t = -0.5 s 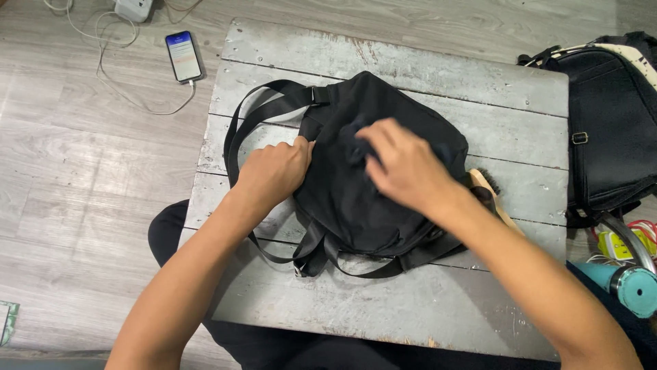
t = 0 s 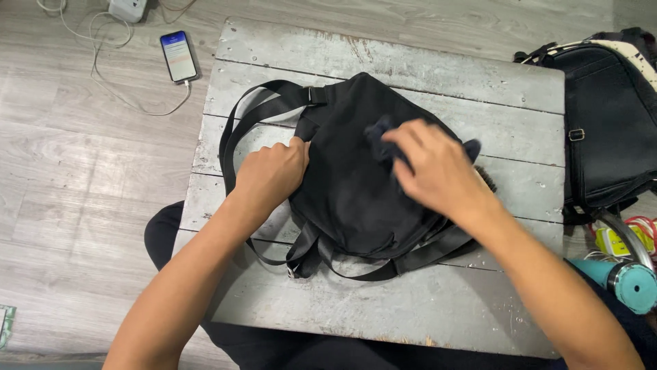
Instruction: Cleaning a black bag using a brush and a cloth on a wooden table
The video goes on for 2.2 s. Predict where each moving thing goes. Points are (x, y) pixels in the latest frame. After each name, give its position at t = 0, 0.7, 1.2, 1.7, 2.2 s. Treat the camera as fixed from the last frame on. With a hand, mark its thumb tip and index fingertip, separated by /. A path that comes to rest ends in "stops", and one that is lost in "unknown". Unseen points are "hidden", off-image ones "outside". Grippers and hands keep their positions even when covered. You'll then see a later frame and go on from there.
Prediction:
dark navy cloth: (392, 147) (387, 210) (434, 150) (374, 191) (517, 129)
left hand: (304, 151)/(288, 163) (307, 151)/(289, 164) (306, 153)/(291, 164) (307, 152)/(290, 161) (321, 264)/(353, 245)
right hand: (397, 164)/(387, 139) (395, 223)/(385, 214) (437, 142)/(439, 144) (390, 194)/(369, 184) (501, 155)/(514, 113)

